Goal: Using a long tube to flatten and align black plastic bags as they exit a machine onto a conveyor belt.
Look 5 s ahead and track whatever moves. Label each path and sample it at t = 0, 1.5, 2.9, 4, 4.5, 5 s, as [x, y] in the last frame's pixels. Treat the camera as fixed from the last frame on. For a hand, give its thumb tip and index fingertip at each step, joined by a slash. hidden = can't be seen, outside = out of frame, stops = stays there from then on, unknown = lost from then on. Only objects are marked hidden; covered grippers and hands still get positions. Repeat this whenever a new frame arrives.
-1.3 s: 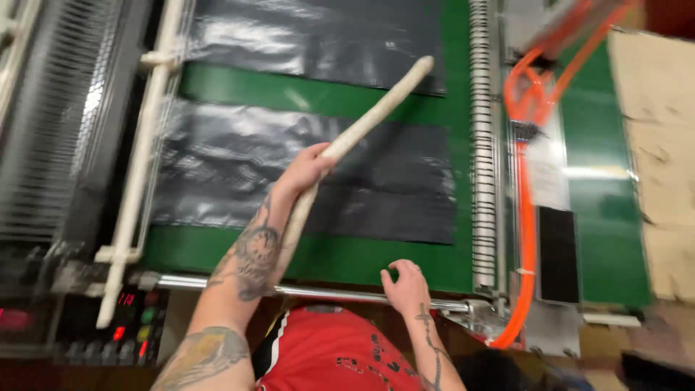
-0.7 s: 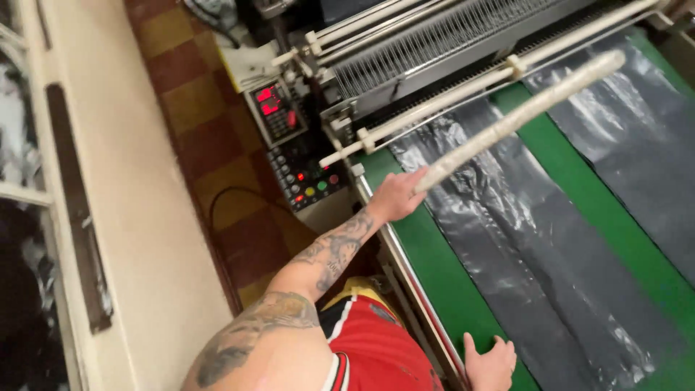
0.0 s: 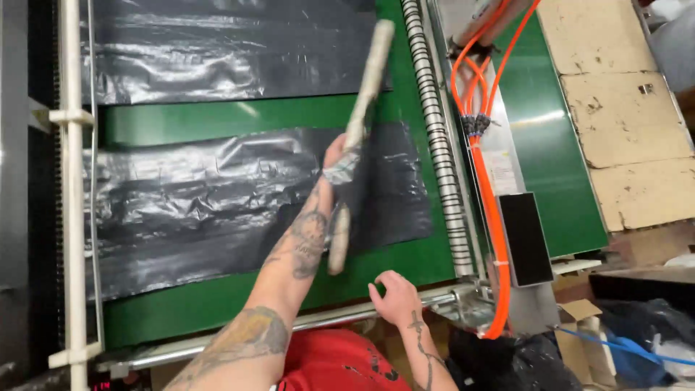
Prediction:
long white tube: [351, 147] [268, 123] [128, 201] [209, 225] [230, 246] [118, 178]
left hand: [358, 145]/[356, 135] [279, 136]/[259, 119] [155, 203]/[118, 187] [242, 293]/[216, 277] [245, 295]/[226, 279] [140, 205]/[100, 184]

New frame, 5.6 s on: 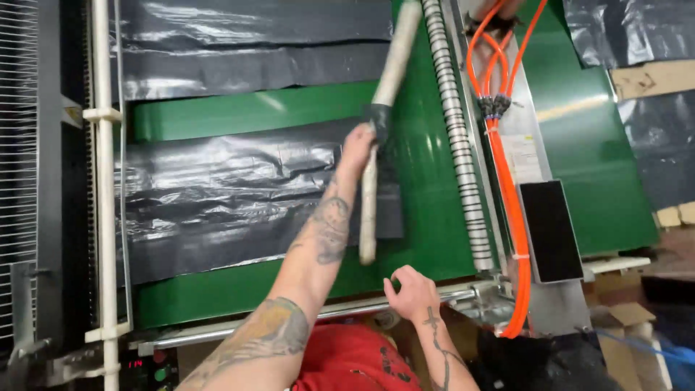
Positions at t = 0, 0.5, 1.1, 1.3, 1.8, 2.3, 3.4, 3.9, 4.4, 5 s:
long white tube: [377, 128] [274, 217] [231, 247] [189, 227] [143, 154] [385, 138] [145, 227] [362, 121] [273, 166] [287, 251]
left hand: [371, 134]/[374, 129] [283, 236]/[270, 213] [250, 276]/[224, 258] [207, 249]/[176, 229] [164, 165]/[129, 151] [386, 148]/[375, 134] [162, 229]/[127, 215] [365, 138]/[358, 128] [276, 185]/[276, 177] [321, 315]/[326, 299]
right hand: [387, 281]/[395, 282] [378, 279]/[386, 263] [376, 262]/[385, 235] [377, 262]/[386, 236] [374, 267]/[381, 250] [502, 287]/[541, 273] [515, 273]/[559, 240] [612, 307]/[612, 289] [539, 302]/[557, 289] outside

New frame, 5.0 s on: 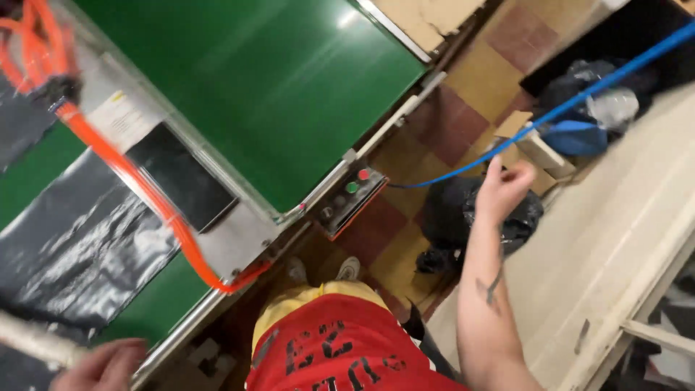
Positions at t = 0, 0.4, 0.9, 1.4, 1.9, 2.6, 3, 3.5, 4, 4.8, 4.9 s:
blue hose: [548, 116] [405, 66] [341, 123] [341, 108] stops
left hand: [140, 359]/[147, 340] [380, 255]/[388, 243] [459, 79]/[467, 39] [255, 67]/[244, 73] [315, 40]/[302, 29] [324, 27]/[307, 23] stops
right hand: [488, 159]/[509, 166] [391, 112]/[392, 101] [372, 156]/[367, 134] [492, 167]/[490, 169] [518, 134]/[520, 141] [515, 122]/[517, 132] stops

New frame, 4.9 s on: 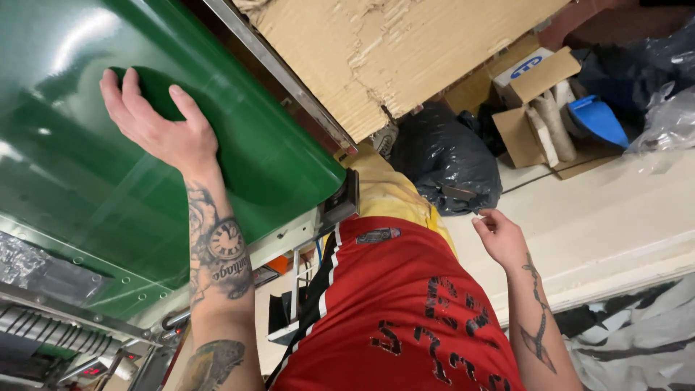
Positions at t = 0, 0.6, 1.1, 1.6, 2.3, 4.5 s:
long white tube: hidden [34, 336] [34, 336] [34, 336] [34, 336] [34, 358]
left hand: [169, 88]/[132, 71] [176, 92]/[147, 81] [492, 295]/[483, 273] outside [113, 389]/[111, 376] [93, 343]/[85, 336]
right hand: [476, 220]/[479, 216] [453, 221]/[457, 206] [421, 255]/[420, 238] [344, 325]/[324, 317] [296, 286]/[282, 272] unknown

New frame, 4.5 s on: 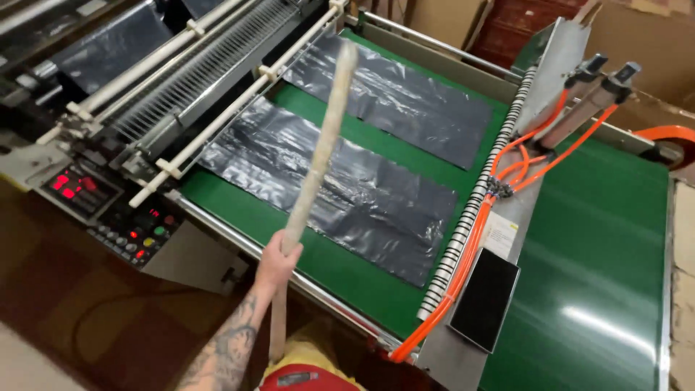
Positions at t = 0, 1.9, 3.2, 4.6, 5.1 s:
long white tube: [305, 201] [325, 203] [412, 204] [356, 156] [348, 194]
left hand: [303, 244]/[290, 231] [324, 213]/[332, 198] [420, 207]/[425, 200] [361, 161]/[359, 148] [353, 203]/[362, 191]

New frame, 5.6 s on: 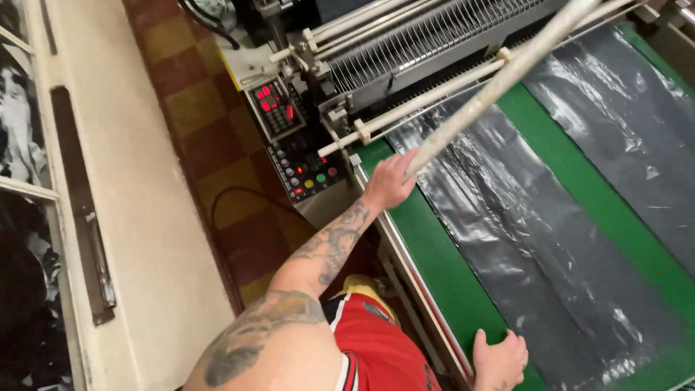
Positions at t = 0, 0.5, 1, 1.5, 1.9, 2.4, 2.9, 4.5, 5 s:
long white tube: [451, 128] [526, 141] [589, 270] [455, 178] [445, 108] [597, 246] [544, 247] [582, 247] [470, 214]
left hand: [417, 177]/[420, 151] [511, 158]/[520, 135] [598, 281]/[596, 273] [426, 199]/[435, 174] [437, 131]/[438, 100] [589, 257]/[592, 239] [547, 265]/[548, 252] [600, 254]/[587, 254] [449, 240]/[454, 210]
right hand: [483, 333]/[509, 335] [478, 336]/[497, 337] [473, 334]/[485, 331] [482, 334]/[509, 335] [481, 331]/[505, 334] [466, 349]/[479, 353] [469, 350]/[480, 355] outside unknown

